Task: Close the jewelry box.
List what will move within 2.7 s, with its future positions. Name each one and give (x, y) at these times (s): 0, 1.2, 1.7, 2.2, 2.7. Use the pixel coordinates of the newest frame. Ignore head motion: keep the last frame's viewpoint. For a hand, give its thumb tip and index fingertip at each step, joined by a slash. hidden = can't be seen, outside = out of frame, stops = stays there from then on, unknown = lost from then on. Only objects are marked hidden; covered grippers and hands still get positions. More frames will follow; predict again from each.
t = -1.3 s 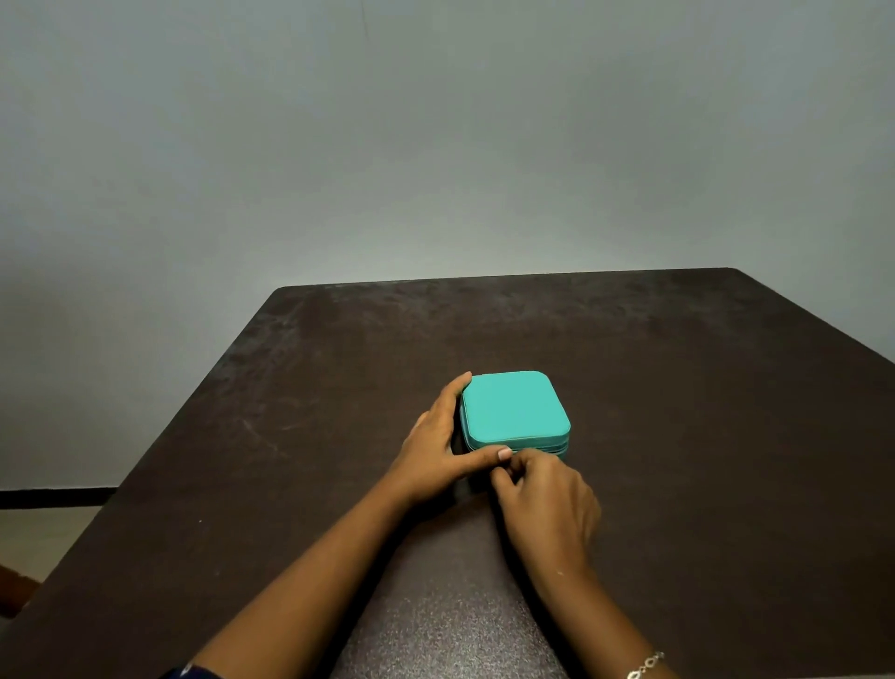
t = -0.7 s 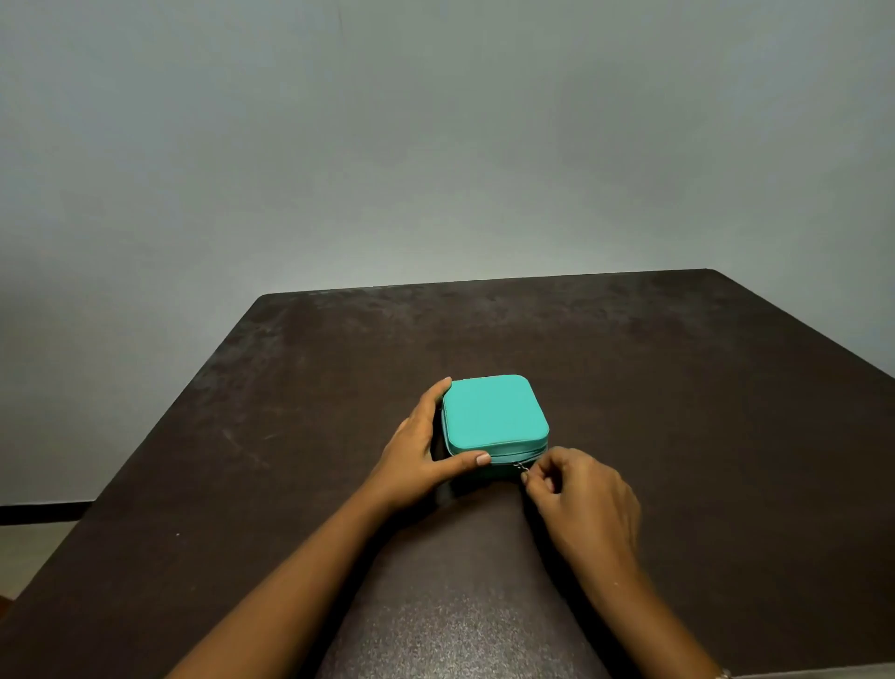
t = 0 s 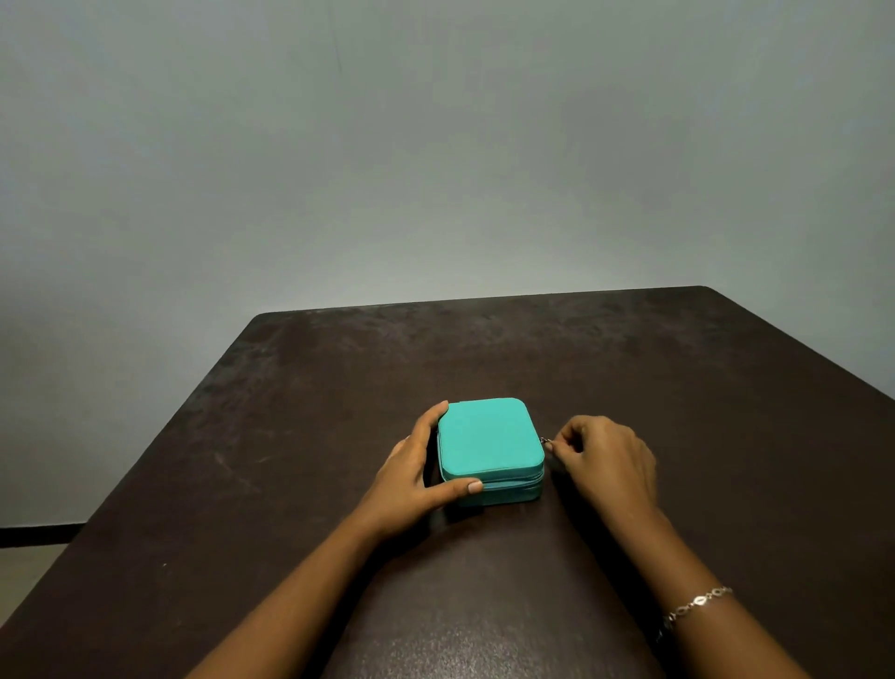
teal zippered jewelry box: (491, 448) (500, 453) (532, 384) stops
left hand: (485, 483)/(457, 398) (460, 428)/(484, 424) (512, 359)/(515, 363) (522, 389)/(480, 364) (527, 397)/(484, 365)
right hand: (555, 431)/(557, 444) (551, 413)/(507, 431) (575, 344)/(541, 365) (563, 370)/(561, 356) (551, 376)/(561, 352)

